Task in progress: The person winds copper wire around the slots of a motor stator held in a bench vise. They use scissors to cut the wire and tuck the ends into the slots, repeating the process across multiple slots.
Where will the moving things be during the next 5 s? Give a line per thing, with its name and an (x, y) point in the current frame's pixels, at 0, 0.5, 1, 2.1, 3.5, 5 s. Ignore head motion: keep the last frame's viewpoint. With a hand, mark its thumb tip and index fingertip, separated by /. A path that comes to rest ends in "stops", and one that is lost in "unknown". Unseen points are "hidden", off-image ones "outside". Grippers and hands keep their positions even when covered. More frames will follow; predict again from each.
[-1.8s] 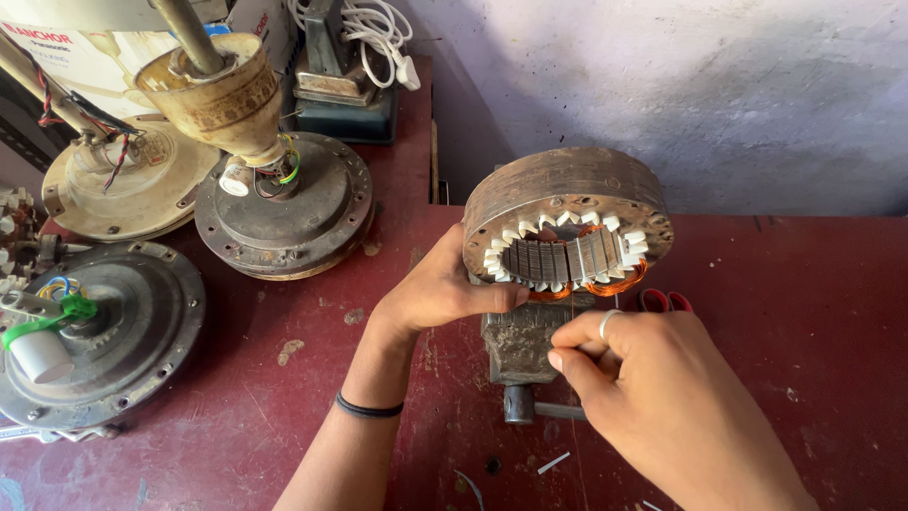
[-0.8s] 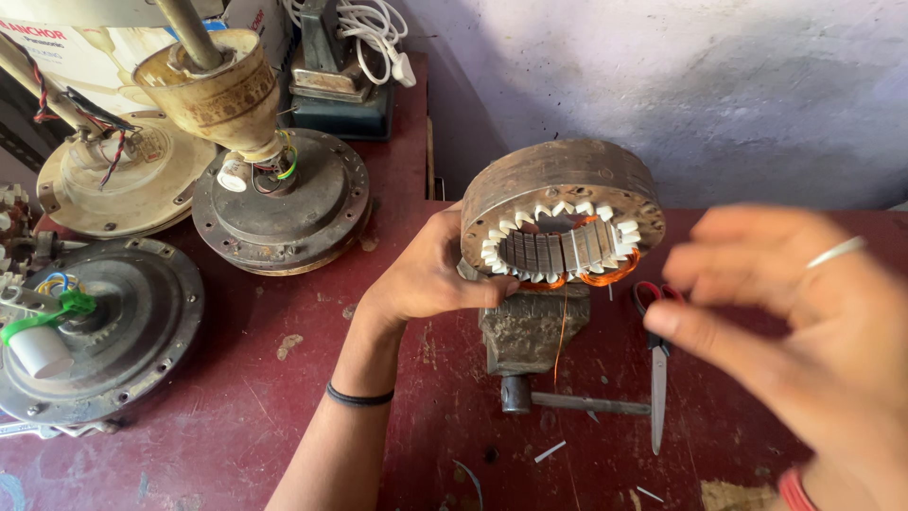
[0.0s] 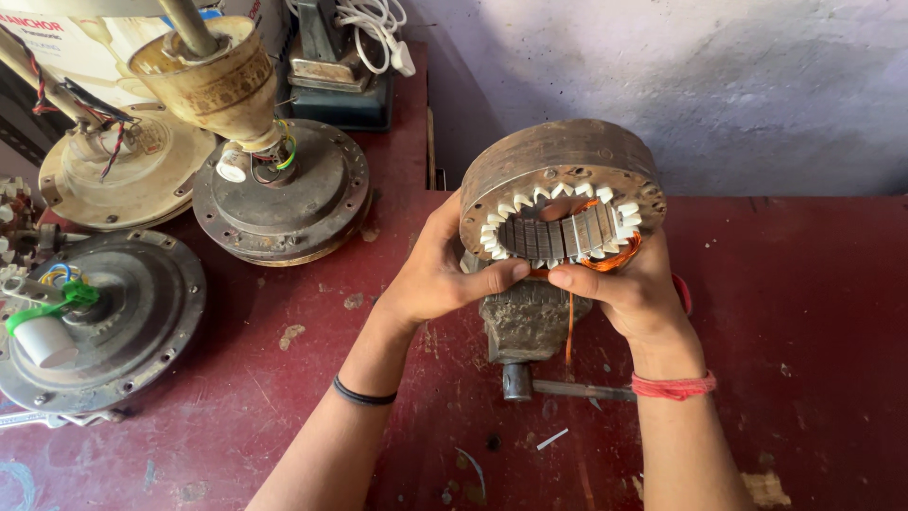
red and black scissors: (681, 298) (681, 298) (681, 298) (707, 220) (601, 110) (600, 108)
left hand: (521, 275)/(520, 188) (518, 276)/(526, 188) (520, 276)/(527, 210) (544, 276)/(534, 204) (549, 280)/(547, 215) (551, 280)/(544, 201)
right hand: (560, 275)/(564, 208) (561, 274)/(567, 204) (563, 269)/(578, 191) (710, 226)/(737, 204) (611, 151)/(593, 145) (617, 127)/(583, 125)

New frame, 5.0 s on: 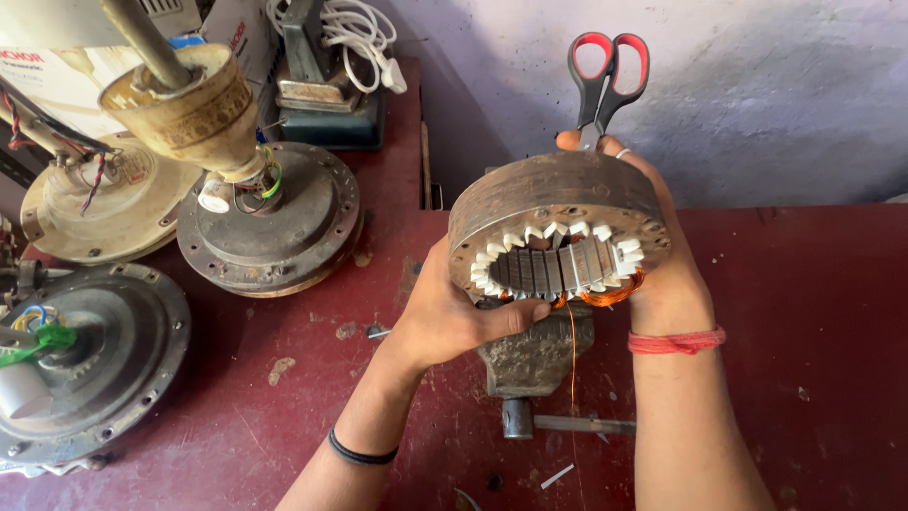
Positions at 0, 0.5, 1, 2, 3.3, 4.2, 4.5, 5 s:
red and black scissors: (592, 128) (589, 127) (586, 132) (587, 127) (563, 135) (547, 140) (549, 143) (784, 205)
right hand: (610, 148)/(575, 147) (608, 149)/(576, 143) (600, 155)/(568, 148) (594, 152)/(564, 150) (611, 159)/(590, 157) (602, 139)/(599, 131) (600, 134)/(602, 126) (767, 201)/(796, 203)

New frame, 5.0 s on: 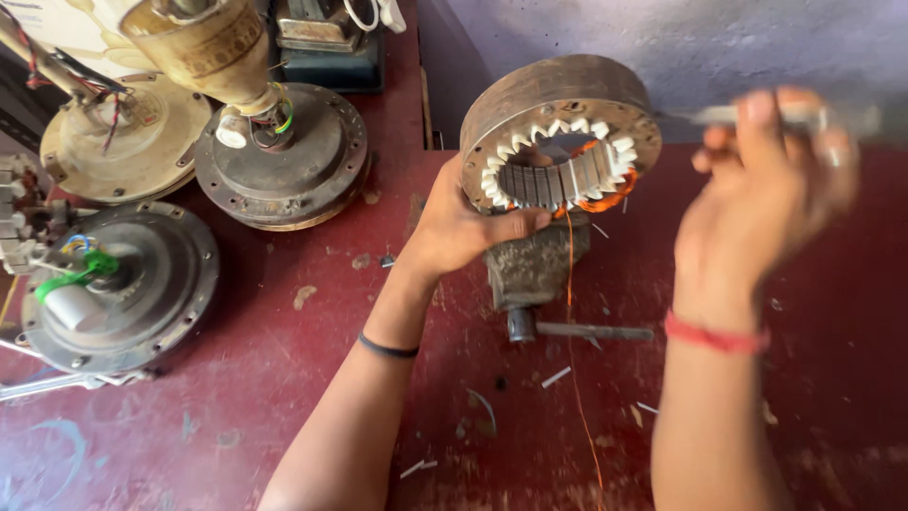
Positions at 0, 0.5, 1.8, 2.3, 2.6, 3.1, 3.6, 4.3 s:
red and black scissors: (773, 116) (749, 467) (604, 345) (606, 347) (602, 342) (611, 352) (615, 352) (588, 328)
left hand: (537, 226)/(537, 162) (535, 229)/(541, 175) (546, 231)/(545, 172) (548, 232)/(548, 176) (548, 231)/(547, 175) (545, 233)/(544, 174) (546, 235)/(545, 180) (546, 233)/(543, 170)
right hand: (758, 112)/(784, 113) (669, 381)/(689, 381) (568, 276)/(580, 274) (573, 281)/(583, 273) (572, 278)/(581, 271) (574, 287)/(581, 288) (581, 285)/(587, 287) (564, 259)/(574, 257)

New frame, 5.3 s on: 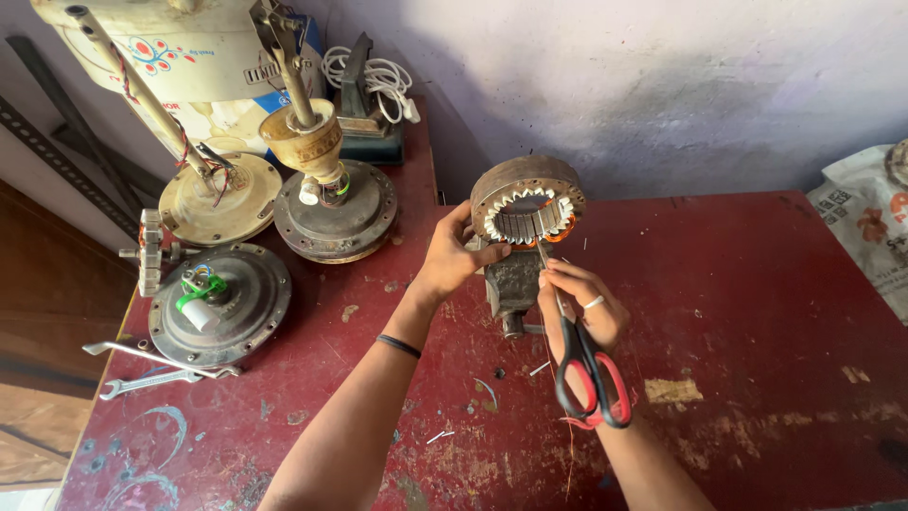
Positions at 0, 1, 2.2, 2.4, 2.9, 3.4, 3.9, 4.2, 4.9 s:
red and black scissors: (570, 324) (531, 311) (530, 318) (533, 315) (665, 287) (626, 167) (566, 149) (533, 141) (524, 144)
left hand: (508, 254)/(501, 207) (505, 253)/(502, 210) (504, 251)/(503, 212) (503, 253)/(501, 214) (509, 246)/(505, 208) (515, 240)/(501, 214) (509, 241)/(494, 218) (514, 231)/(501, 230) (516, 233)/(502, 229)
right hand: (541, 278)/(547, 272) (506, 268)/(513, 265) (505, 275)/(515, 275) (507, 277)/(516, 276) (613, 250)/(613, 243) (588, 171)/(584, 168) (540, 157)/(537, 145) (522, 157)/(520, 149) (518, 165)/(514, 150)

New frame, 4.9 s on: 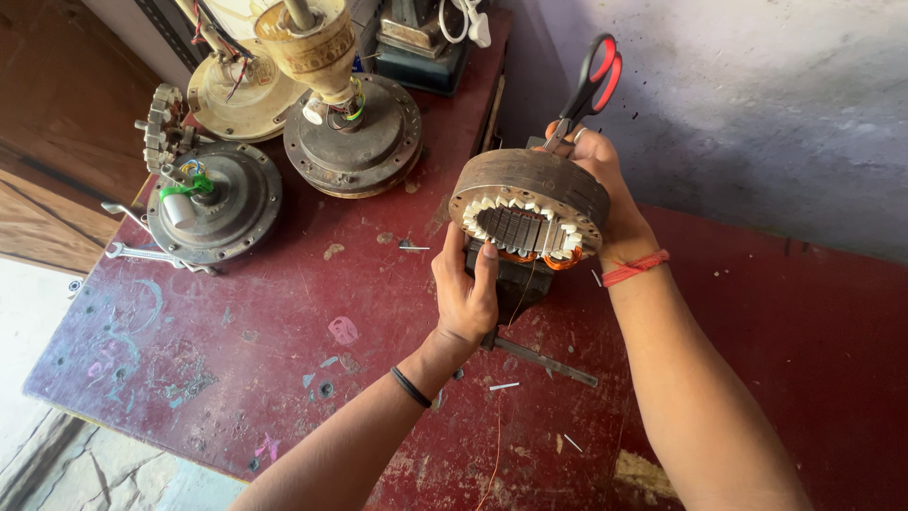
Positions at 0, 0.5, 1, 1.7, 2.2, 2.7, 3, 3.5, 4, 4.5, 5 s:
red and black scissors: (565, 125) (561, 125) (560, 125) (550, 126) (563, 127) (562, 125) (560, 134) (595, 139) (566, 101) (536, 106) (571, 134)
left hand: (491, 241)/(487, 227) (503, 246)/(490, 231) (498, 244)/(487, 231) (493, 243)/(489, 222) (494, 243)/(487, 218) (494, 246)/(487, 226) (492, 251)/(476, 221) (498, 266)/(503, 178) (495, 264)/(508, 187) (500, 270)/(517, 183) (500, 265)/(516, 210)
right hand: (547, 151)/(551, 130) (550, 152)/(544, 131) (549, 152)/(544, 131) (540, 149)/(537, 143) (552, 146)/(549, 135) (546, 154)/(545, 141) (542, 163)/(543, 147) (578, 171)/(579, 153) (538, 144)/(554, 117) (518, 153)/(530, 116) (559, 160)/(558, 144)

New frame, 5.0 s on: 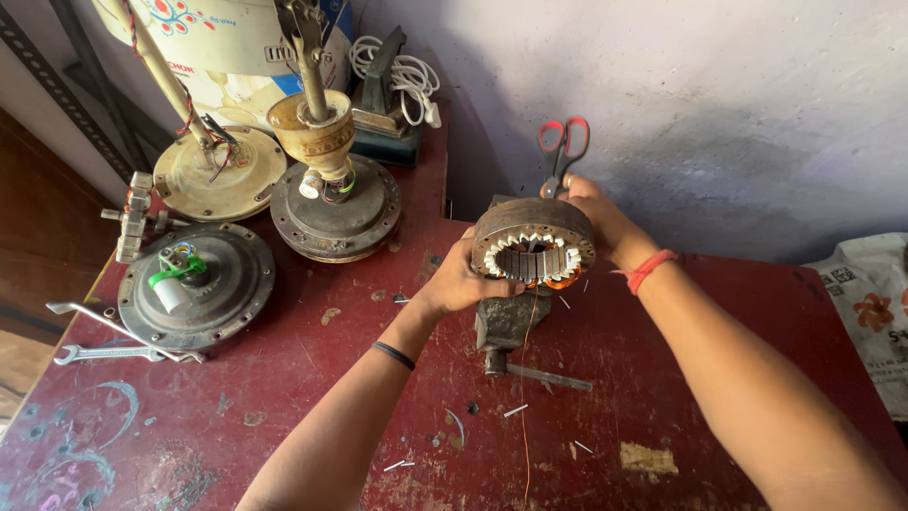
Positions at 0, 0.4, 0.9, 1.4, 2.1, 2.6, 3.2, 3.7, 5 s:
red and black scissors: (553, 182) (607, 188) (658, 344) (584, 306) (578, 293) (576, 366) (554, 370) (547, 364) (525, 356)
right hand: (549, 202)/(541, 191) (580, 205)/(581, 193) (593, 314)/(600, 303) (542, 297)/(546, 290) (549, 292)/(553, 288) (550, 337)/(556, 333) (531, 335)/(545, 331) (531, 343)/(541, 331) (507, 304)/(516, 311)

